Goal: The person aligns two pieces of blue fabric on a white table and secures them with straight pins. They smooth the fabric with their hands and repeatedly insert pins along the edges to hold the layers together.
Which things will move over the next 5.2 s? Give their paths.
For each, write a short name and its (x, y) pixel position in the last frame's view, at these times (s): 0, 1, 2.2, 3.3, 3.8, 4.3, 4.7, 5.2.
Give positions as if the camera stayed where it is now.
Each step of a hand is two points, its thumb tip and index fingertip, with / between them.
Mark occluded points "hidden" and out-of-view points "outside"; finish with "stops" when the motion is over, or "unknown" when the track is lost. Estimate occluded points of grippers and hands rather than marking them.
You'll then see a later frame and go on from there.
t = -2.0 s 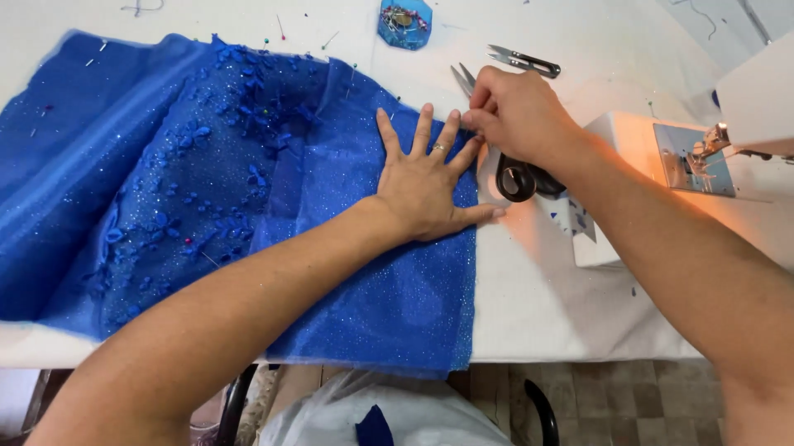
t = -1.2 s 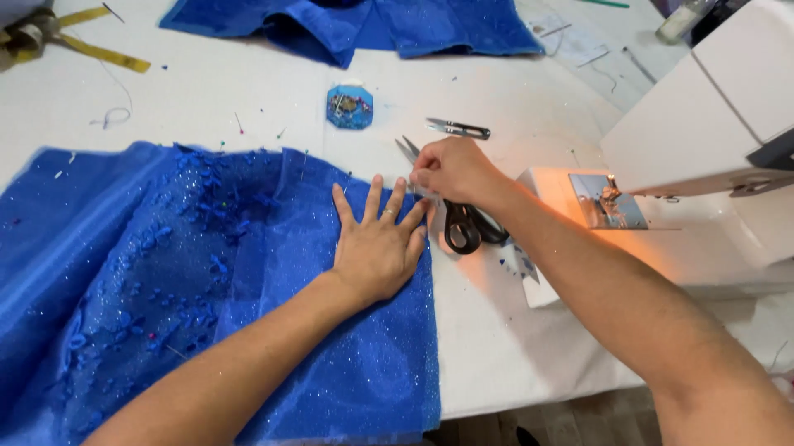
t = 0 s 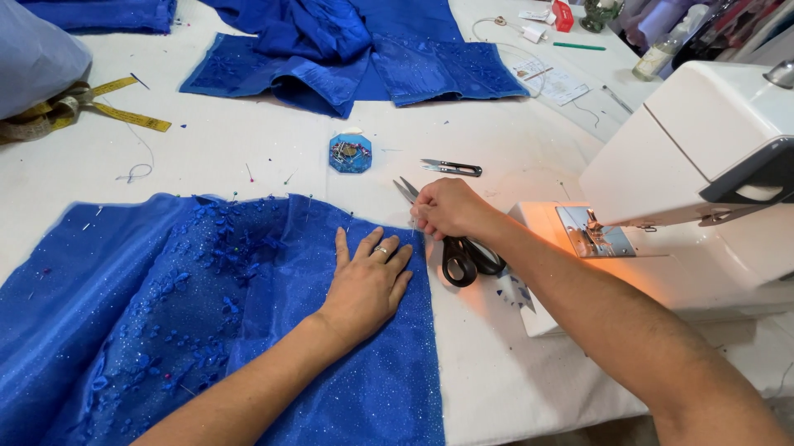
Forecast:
straight pin with pale head: (414, 221) (402, 223) (401, 237) (403, 242) (405, 231) (409, 227) (409, 229) (407, 235)
left hand: (409, 273)/(409, 250) (408, 274)/(408, 251) (408, 273)/(409, 252) (408, 274)/(409, 254) (396, 249)/(392, 233) (409, 272)/(408, 256) (409, 271)/(415, 254) (421, 280)/(417, 257)
right hand: (421, 209)/(416, 220) (402, 215)/(405, 217) (401, 232)/(405, 229) (411, 241)/(414, 240) (405, 229)/(410, 222) (412, 222)/(407, 221) (413, 222)/(410, 225) (410, 230)/(408, 233)

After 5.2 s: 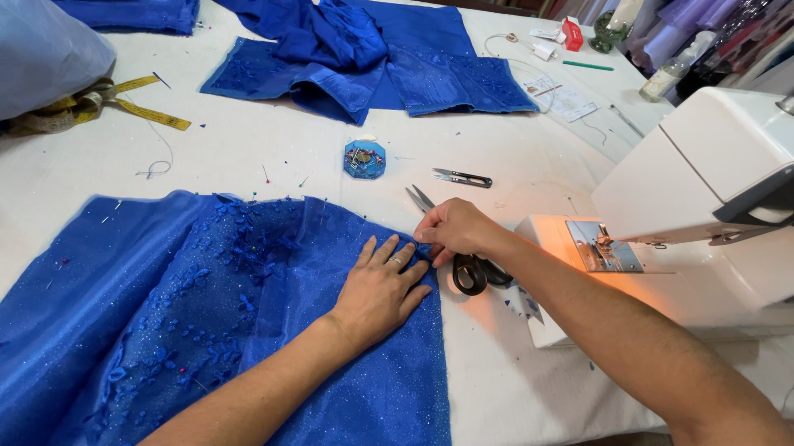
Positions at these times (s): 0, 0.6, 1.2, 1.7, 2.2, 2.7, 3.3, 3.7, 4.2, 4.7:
left hand: (431, 286)/(427, 264) (431, 292)/(430, 267) (459, 323)/(441, 292) (243, 303)/(151, 296) (187, 285)/(197, 295) (204, 279)/(184, 313) (219, 291)/(183, 310) (213, 287)/(179, 309) (202, 276)/(166, 266) (389, 400)/(359, 314)
right hand: (422, 237)/(419, 239) (427, 244)/(426, 226) (290, 296)/(275, 298) (295, 328)/(288, 319) (313, 383)/(279, 344) (361, 395)/(326, 342) (418, 391)/(385, 336) (422, 389)/(390, 336) (425, 390)/(393, 336) (427, 388)/(397, 333)

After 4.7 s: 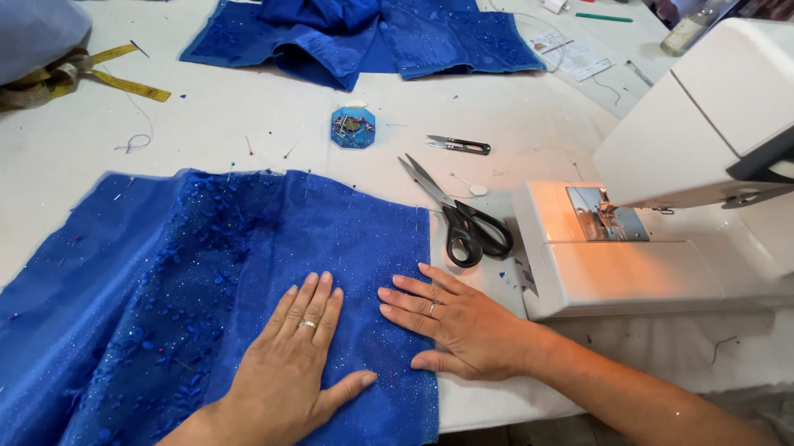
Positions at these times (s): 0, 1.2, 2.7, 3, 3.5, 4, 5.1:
large black-handled scissors: (455, 216) (455, 216) (444, 162) (481, 184) stops
straight pin with red head: hidden hidden (419, 185) (408, 182) (409, 274) (414, 288) (417, 287)
left hand: (373, 376)/(340, 289) (425, 423)/(423, 324) (426, 429)/(422, 326) (425, 427)/(424, 324) (428, 425)/(427, 321) stops
right hand: (411, 364)/(380, 309) (423, 262)/(408, 233) (461, 189)/(449, 192) (416, 188)/(416, 176) (406, 269)/(403, 268) (418, 282)/(414, 278) (417, 272)/(416, 276)

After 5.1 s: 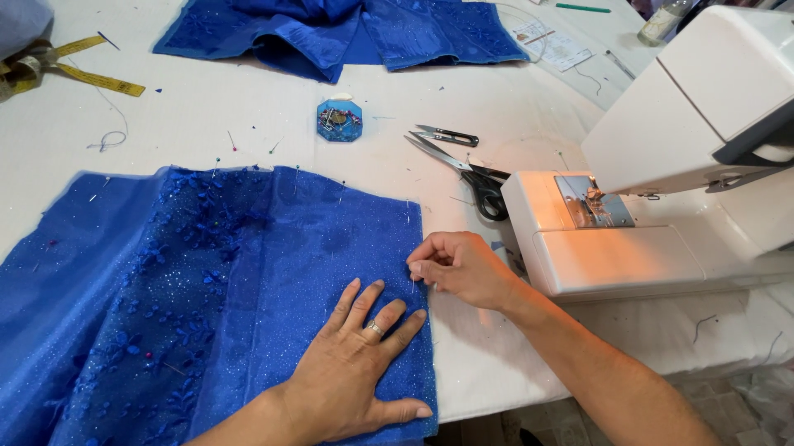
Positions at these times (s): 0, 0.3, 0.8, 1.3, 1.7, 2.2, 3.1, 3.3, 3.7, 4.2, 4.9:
straight pin with red head: (412, 280) (413, 281) (411, 282) (412, 285) (409, 297) (411, 294) (409, 292) (406, 292) (409, 297) stops
left hand: (431, 413)/(424, 314) (433, 413)/(423, 315) (433, 412)/(423, 313) (435, 406)/(421, 318) outside/(418, 327) (412, 377)/(415, 323) (414, 322)/(409, 323) (411, 312)/(405, 309) (402, 312)/(399, 308) (414, 328)/(410, 315) (417, 342)/(422, 325)
right hand: (412, 265)/(410, 270) (410, 269)/(410, 271) (407, 273)/(405, 273) (441, 263)/(427, 279) (413, 275)/(424, 287) (424, 261)/(429, 282) (423, 263)/(421, 282) (419, 269)/(424, 283) (421, 278)/(423, 290) (421, 276)/(421, 292) (421, 280)/(416, 296)

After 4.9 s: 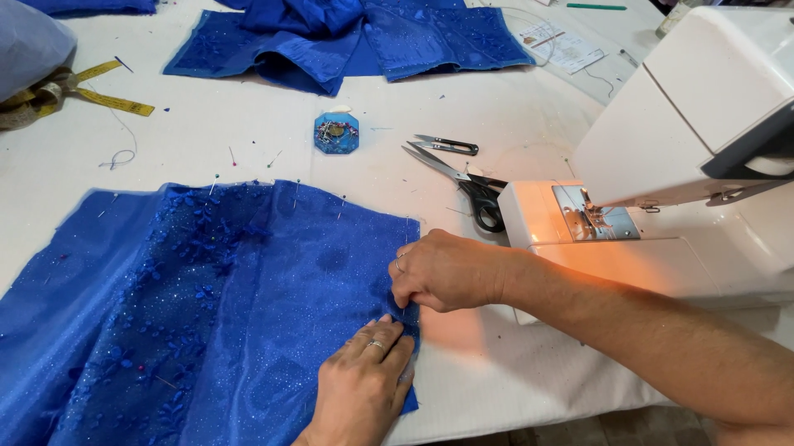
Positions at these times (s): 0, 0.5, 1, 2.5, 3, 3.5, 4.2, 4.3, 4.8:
blue glittery fabric panel with floral appliqué: (211, 312) (204, 324) (205, 325) (181, 334) (209, 282) (190, 286) (199, 279) (201, 281) (201, 287)
straight pin with red head: (403, 313) (397, 315) (372, 330) stops
left hand: (404, 356)/(409, 339) (410, 363)/(404, 349) (405, 354)/(409, 337) outside/(121, 416) (50, 353)/(86, 322) (185, 343)/(209, 304) (265, 354)/(244, 285) stops
right hand: (411, 293)/(407, 308) (411, 300)/(405, 317) (396, 238)/(413, 225) outside (202, 442)/(161, 404) outside/(185, 421) (325, 435)/(278, 403) (327, 423)/(278, 409) outside

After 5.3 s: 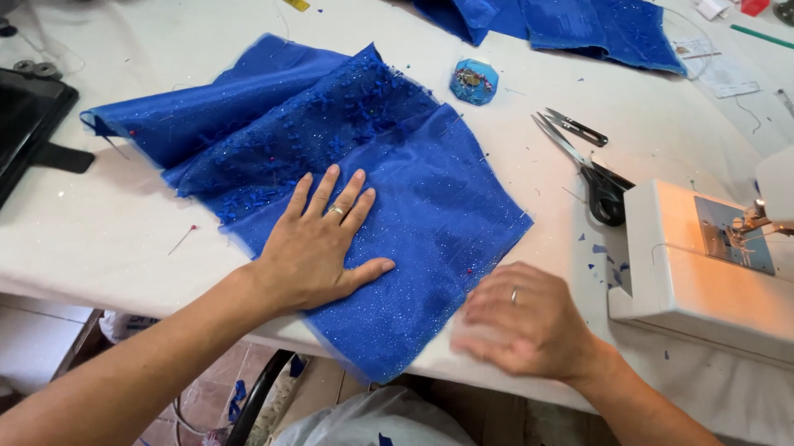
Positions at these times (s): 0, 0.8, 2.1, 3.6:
blue glittery fabric panel with floral appliqué: (335, 180) (348, 176) (354, 171) (369, 181)
left hand: (393, 266)/(375, 189) (422, 273)/(393, 184) (436, 289)/(423, 244) (373, 67)/(360, 68)
right hand: (445, 346)/(466, 325) (427, 110)/(454, 132) (379, 168)/(385, 166) (368, 230)/(407, 164)

